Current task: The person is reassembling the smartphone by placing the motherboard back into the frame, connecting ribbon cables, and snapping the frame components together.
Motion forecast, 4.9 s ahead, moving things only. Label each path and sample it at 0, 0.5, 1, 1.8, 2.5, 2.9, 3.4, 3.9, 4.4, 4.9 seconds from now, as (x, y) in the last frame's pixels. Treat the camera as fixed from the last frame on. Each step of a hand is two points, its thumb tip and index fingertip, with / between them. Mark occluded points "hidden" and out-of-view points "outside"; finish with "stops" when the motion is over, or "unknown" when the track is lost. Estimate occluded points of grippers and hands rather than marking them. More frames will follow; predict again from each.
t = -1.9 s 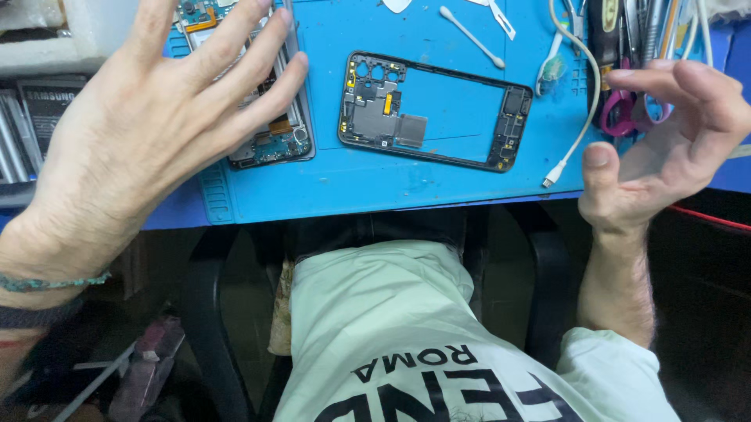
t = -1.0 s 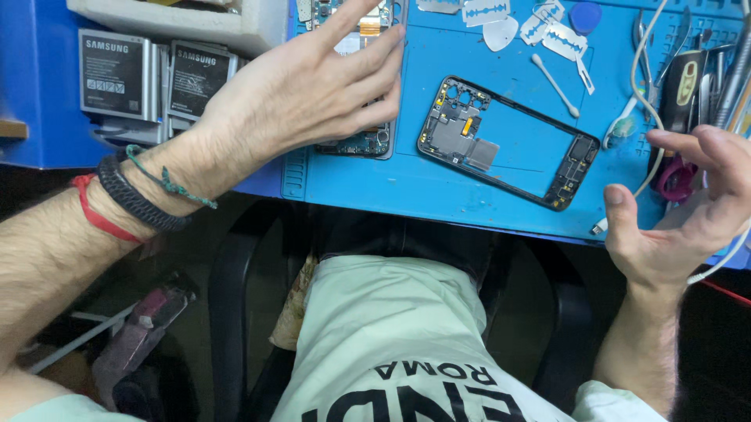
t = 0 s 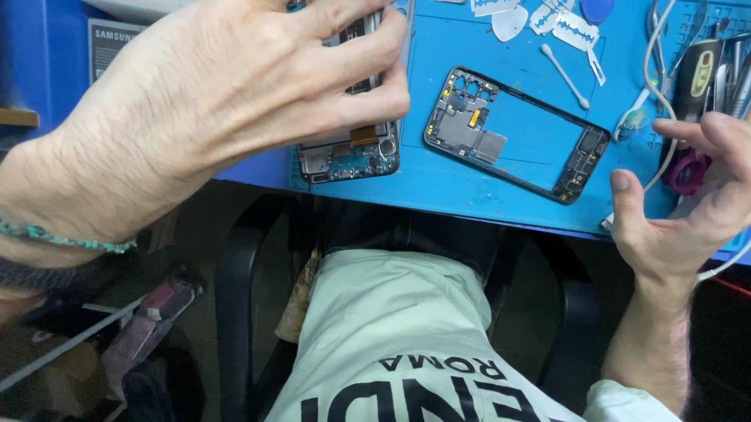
opened smartphone body with motherboard and battery: (346, 68) (415, 97) (457, 79) (442, 145) (379, 169) (451, 158) (485, 120) (480, 107) stops
black phone midframe: (516, 135) (516, 135) (516, 135) (516, 135) (515, 111) (667, 45) (698, 69) (669, 66) (636, 69) (605, 70)
left hand: (261, 31)/(382, 51) (359, 92)/(451, 62) (432, 153)/(520, 6) (428, 160)/(440, 95) (373, 205)/(370, 119) (434, 185)/(432, 108) (455, 148)/(480, 118) (433, 196)/(455, 153) (463, 205)/(492, 158) (395, 151)/(358, 16)
right hand: (626, 165)/(707, 121) (601, 184)/(645, 122) (543, 110)/(516, 78) (545, 161)/(508, 137) (512, 167)/(555, 73) (627, 116)/outside (650, 132)/outside (621, 137)/outside (604, 138)/outside (574, 131)/(719, 61)

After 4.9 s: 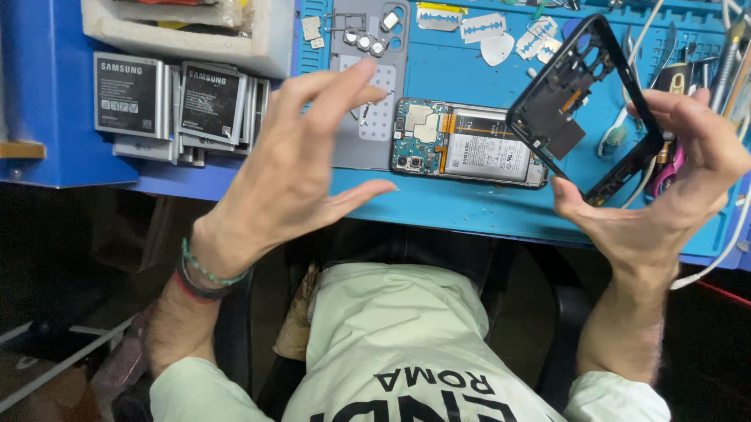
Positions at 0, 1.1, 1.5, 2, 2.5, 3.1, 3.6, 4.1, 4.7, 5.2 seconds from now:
black phone midframe: (586, 111) (580, 106) (566, 116) (537, 136) (506, 153) stops
left hand: (395, 182)/(362, 74) (316, 194)/(303, 180) (337, 159)/(342, 155) (340, 151)/(345, 153) (350, 129)/(347, 130) (374, 114)/(360, 117) (343, 96)/(357, 136) (309, 83)/(316, 97) (336, 93)/(339, 124) (345, 102)/(339, 115)
right hand: (560, 162)/(685, 108) (551, 154)/(647, 93) (541, 168)/(640, 112) (522, 184)/(594, 121) (505, 198)/(546, 130) (512, 208)/(555, 130) (524, 191)/(558, 142) (522, 180)/(552, 142) (524, 180)/(551, 143) (527, 175)/(554, 139)

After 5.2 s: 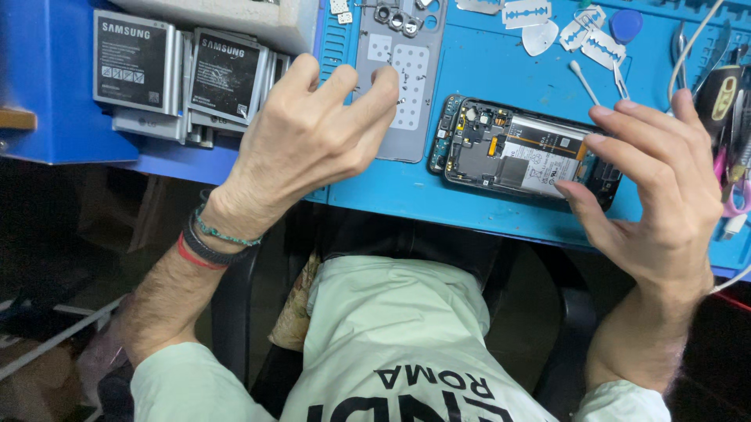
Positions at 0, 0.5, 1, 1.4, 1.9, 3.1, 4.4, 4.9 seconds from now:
side button with orange ribbon cable: hidden hidden hidden (526, 128) (516, 119) (537, 111) (515, 114) (516, 114)
left hand: (375, 86)/(365, 100) (545, 113)/(526, 125) (546, 91)/(519, 131) (509, 71)/(528, 65) (487, 86)/(505, 93) (480, 196)/(511, 70) (506, 188)/(493, 86) (508, 187)/(493, 88)
right hand: (561, 176)/(597, 139) (557, 128)/(567, 121) (558, 113)/(561, 121) (554, 116)/(563, 119) (540, 112)/(552, 111) (559, 98)/(573, 102) (534, 99)/(551, 105) (534, 106)/(549, 104)

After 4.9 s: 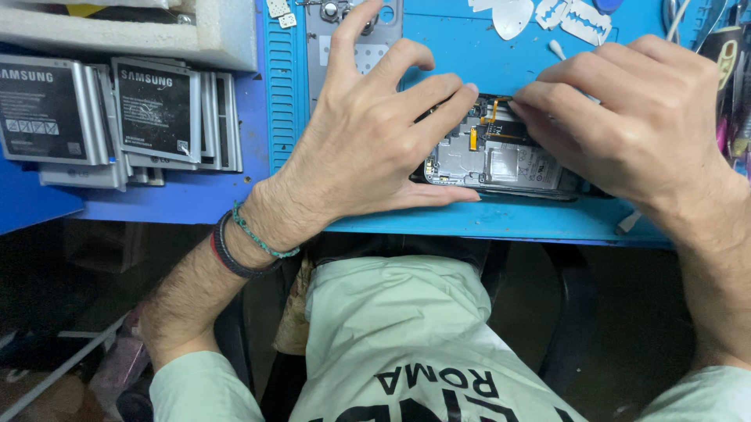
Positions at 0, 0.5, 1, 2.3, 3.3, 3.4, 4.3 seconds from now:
black phone midframe: (516, 143) (520, 144) (523, 143) (541, 164) (514, 235) (525, 229) (554, 172)
side button with orange ribbon cable: (494, 108) (496, 107) (494, 107) (500, 122) (481, 181) (479, 187) (517, 133)
left hand: (491, 192)/(463, 86) (495, 193)/(466, 86) (497, 191)/(466, 86) (505, 221)/(504, 103) (469, 311)/(465, 194) (454, 338)/(475, 173) (328, 114)/(326, 154)
right hand: (512, 96)/(529, 92) (517, 94)/(532, 93) (510, 91)/(519, 92) (520, 113)/(522, 109) (493, 188)/(497, 182) (506, 178)/(505, 173) (542, 121)/(548, 111)

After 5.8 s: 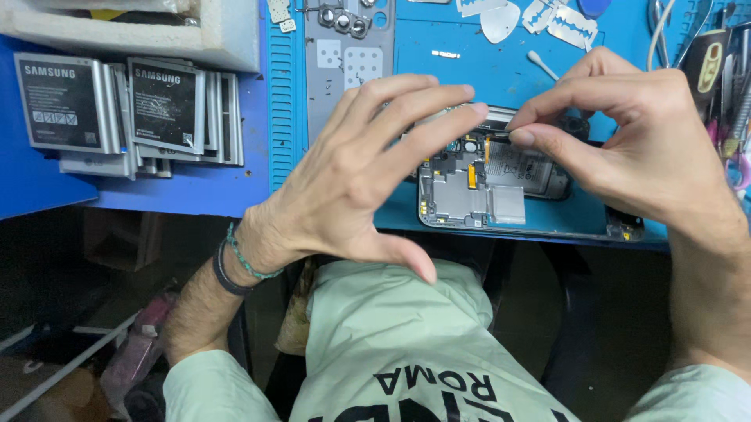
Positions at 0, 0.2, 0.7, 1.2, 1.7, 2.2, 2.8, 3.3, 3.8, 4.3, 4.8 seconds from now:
black phone midframe: (530, 184) (525, 181) (510, 195) (510, 193) (508, 193) (506, 176) stops
side button with orange ribbon cable: (488, 144) (489, 134) (463, 158) (458, 163) (458, 161) (461, 151) (465, 138) hidden hidden hidden (467, 140)
thin silver volume button strip: (446, 54) (446, 54) (446, 54) (446, 54) (446, 54) (446, 54) (446, 54) (446, 54) (442, 53) (492, 74) (477, 135)
left hand: (436, 285)/(476, 116) (445, 198)/(479, 142) (465, 154)/(460, 145) (454, 153)/(449, 153) (447, 155)/(452, 150) (463, 139)/(459, 139) (461, 140)/(450, 150) (458, 142)/(447, 155) (457, 146)/(446, 153) (464, 150)/(453, 152) (464, 164)/(457, 150)
right hand: (517, 129)/(520, 124) (509, 129)/(512, 123) (487, 150)/(489, 144) (481, 157)/(482, 150) (476, 160)/(473, 150) (485, 136)/(485, 127) (479, 134)/(489, 125) (484, 74)/(488, 71) (456, 51)/(461, 49) (508, 70)/(517, 72) (492, 138)/(498, 133)

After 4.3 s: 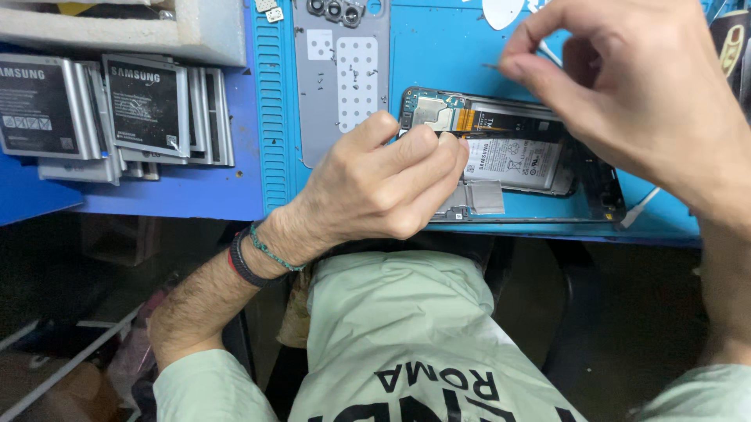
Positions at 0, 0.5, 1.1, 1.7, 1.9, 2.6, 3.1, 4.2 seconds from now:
thin silver volume button strip: (494, 66) (478, 133) (474, 134) (472, 135) (473, 135) hidden hidden hidden
left hand: (464, 149)/(452, 150) (464, 164)/(457, 147) (466, 161)/(454, 153) (462, 162)/(452, 156) (463, 158)/(450, 158) (464, 160)/(451, 157) (465, 160)/(451, 157) (461, 152)/(452, 148)
right hand: (510, 58)/(521, 60) (493, 132)/(500, 127) (489, 136)/(499, 129) (492, 129)/(496, 129) (493, 126)/(494, 128) (497, 130)/(494, 129) (487, 120)/(489, 116) (483, 137)/(481, 116)

